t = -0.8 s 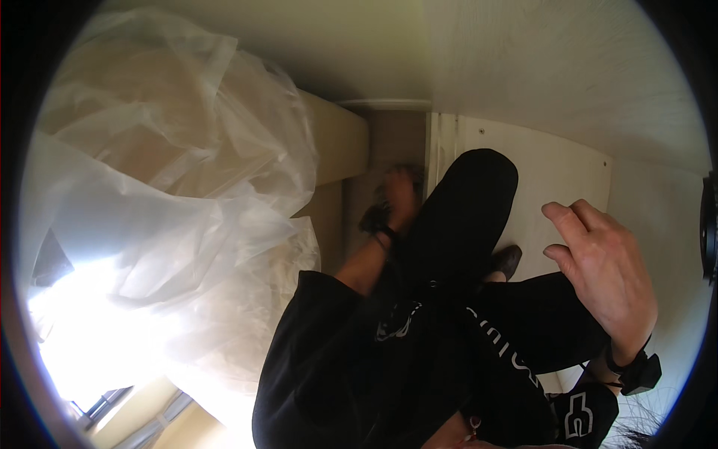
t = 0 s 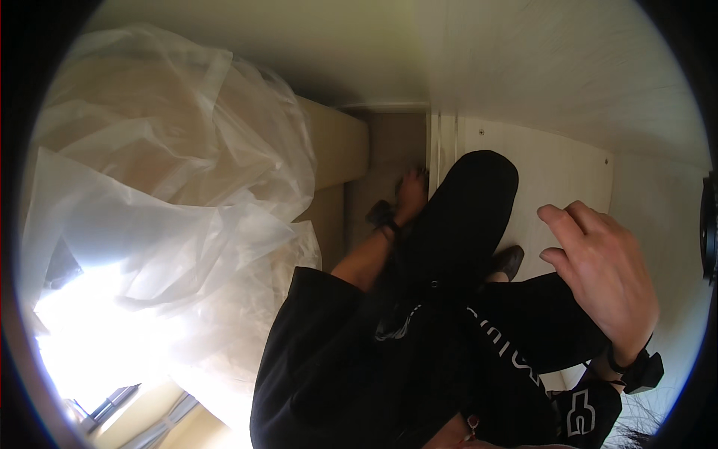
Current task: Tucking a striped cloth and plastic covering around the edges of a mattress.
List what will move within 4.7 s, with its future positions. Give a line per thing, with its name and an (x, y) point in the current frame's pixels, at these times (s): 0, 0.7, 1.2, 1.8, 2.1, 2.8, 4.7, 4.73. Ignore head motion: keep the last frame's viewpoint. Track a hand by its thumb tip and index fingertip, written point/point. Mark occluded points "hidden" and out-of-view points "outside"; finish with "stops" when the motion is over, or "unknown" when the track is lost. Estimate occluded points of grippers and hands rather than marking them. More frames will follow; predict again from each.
black and white striped cloth: (408, 180) (413, 181) (373, 195) (362, 189) (373, 186) (365, 192) (546, 201) (545, 200)
left hand: (423, 186)/(419, 176) (418, 189)/(414, 177) (384, 202)/(368, 188) (373, 197)/(358, 186) (373, 185)/(357, 179) (374, 200)/(367, 198) unknown
right hand: (559, 258)/(557, 217) (577, 250)/(579, 214) (572, 261)/(573, 221) (572, 269)/(571, 226) (565, 279)/(565, 234) (568, 288)/(579, 249) (563, 204)/(572, 163) (562, 204)/(570, 163)

